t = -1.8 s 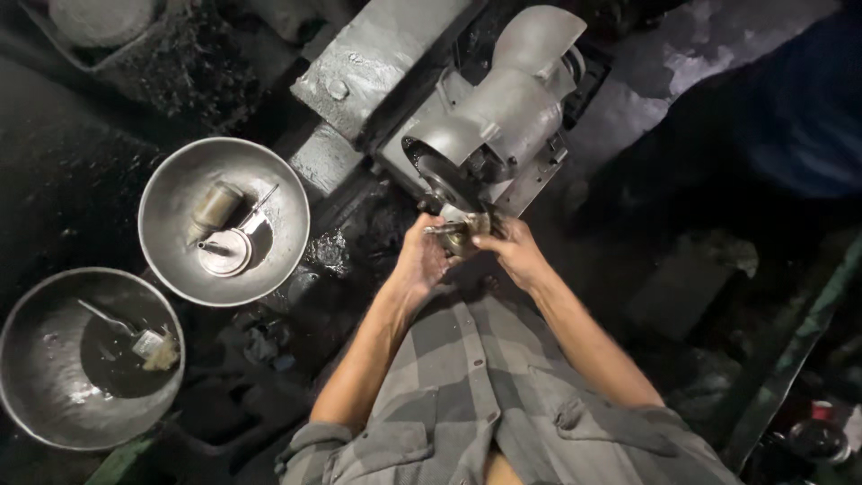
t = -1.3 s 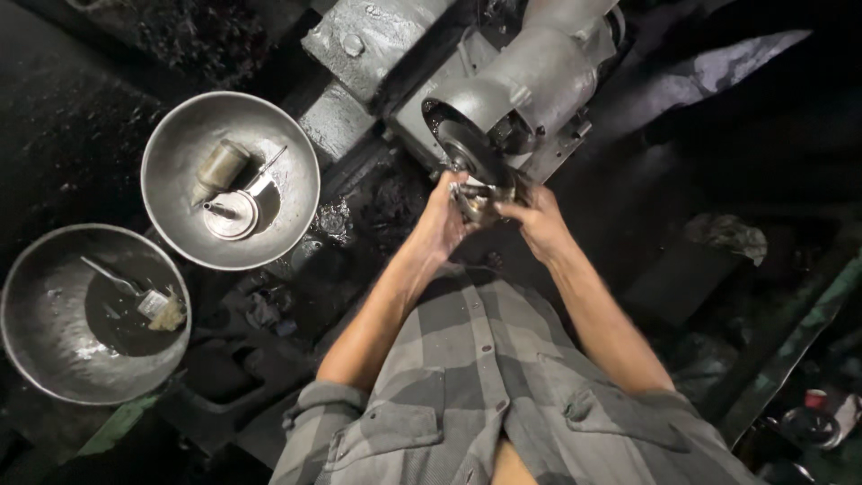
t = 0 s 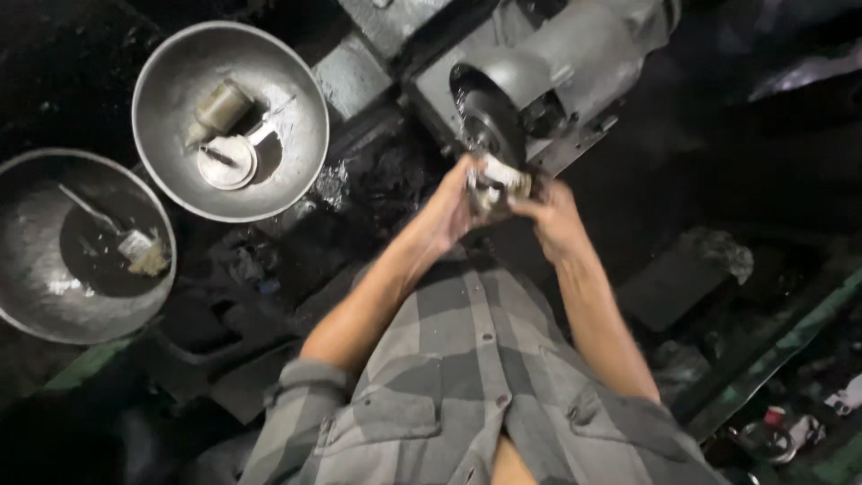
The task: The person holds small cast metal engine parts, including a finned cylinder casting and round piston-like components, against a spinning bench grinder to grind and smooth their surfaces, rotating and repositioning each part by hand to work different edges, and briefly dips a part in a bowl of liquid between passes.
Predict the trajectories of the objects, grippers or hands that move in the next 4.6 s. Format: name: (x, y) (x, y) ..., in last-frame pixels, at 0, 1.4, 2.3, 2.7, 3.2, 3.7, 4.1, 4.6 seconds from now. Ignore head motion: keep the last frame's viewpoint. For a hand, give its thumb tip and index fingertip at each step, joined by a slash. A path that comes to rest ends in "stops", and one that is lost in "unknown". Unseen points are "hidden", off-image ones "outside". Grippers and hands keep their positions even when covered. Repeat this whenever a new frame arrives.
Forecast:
left hand: (479, 160)/(503, 168) (483, 169)/(500, 175) (487, 171)/(506, 181) (491, 178)/(505, 182) (484, 171)/(500, 177) (483, 203)/(496, 207) (494, 174)/(510, 180) (484, 188)/(497, 178)
right hand: (509, 199)/(510, 169) (513, 200)/(513, 177) (512, 205)/(515, 181) (519, 209)/(519, 175) (510, 202)/(511, 174) (512, 219)/(507, 185) (526, 203)/(531, 164) (511, 210)/(516, 173)

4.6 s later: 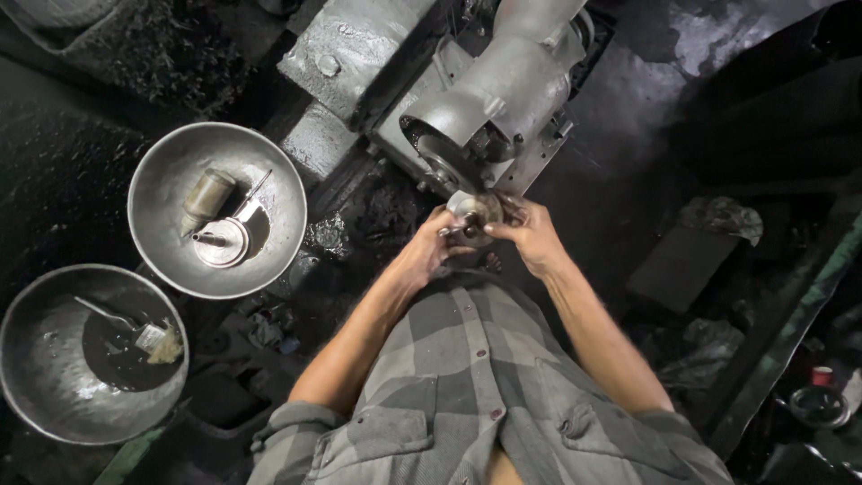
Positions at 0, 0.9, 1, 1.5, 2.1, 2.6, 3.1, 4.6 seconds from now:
round cast metal engine part: (473, 218) (479, 215) (483, 211) (487, 206) (477, 211) (489, 212) (479, 228) (475, 208)
left hand: (458, 216)/(469, 203) (462, 213)/(472, 200) (466, 208)/(476, 194) (469, 210)/(478, 196) (465, 210)/(470, 198) (476, 206)/(485, 191) (460, 219)/(477, 222) (462, 197)/(475, 199)
right hand: (488, 230)/(486, 195) (491, 226)/(491, 189) (495, 220)/(495, 183) (497, 218)/(496, 183) (491, 222)/(488, 186) (506, 220)/(505, 180) (494, 233)/(494, 199) (481, 223)/(478, 201)

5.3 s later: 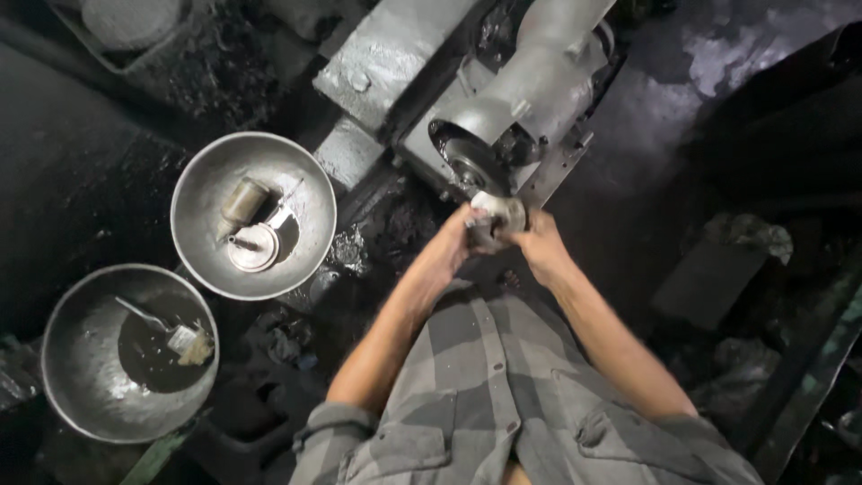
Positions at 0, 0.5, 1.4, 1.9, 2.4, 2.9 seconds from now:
round cast metal engine part: (496, 220) (492, 208) (500, 207) (489, 210) (495, 212) (514, 213)
left hand: (479, 196)/(498, 199) (475, 195)/(499, 204) (480, 197)/(502, 192) (466, 201)/(492, 196) (481, 194)/(498, 190) (499, 205)/(500, 190)
right hand: (495, 227)/(493, 197) (501, 220)/(493, 195) (512, 216)/(511, 191) (497, 216)/(492, 189) (504, 217)/(500, 182) (514, 226)/(516, 190)

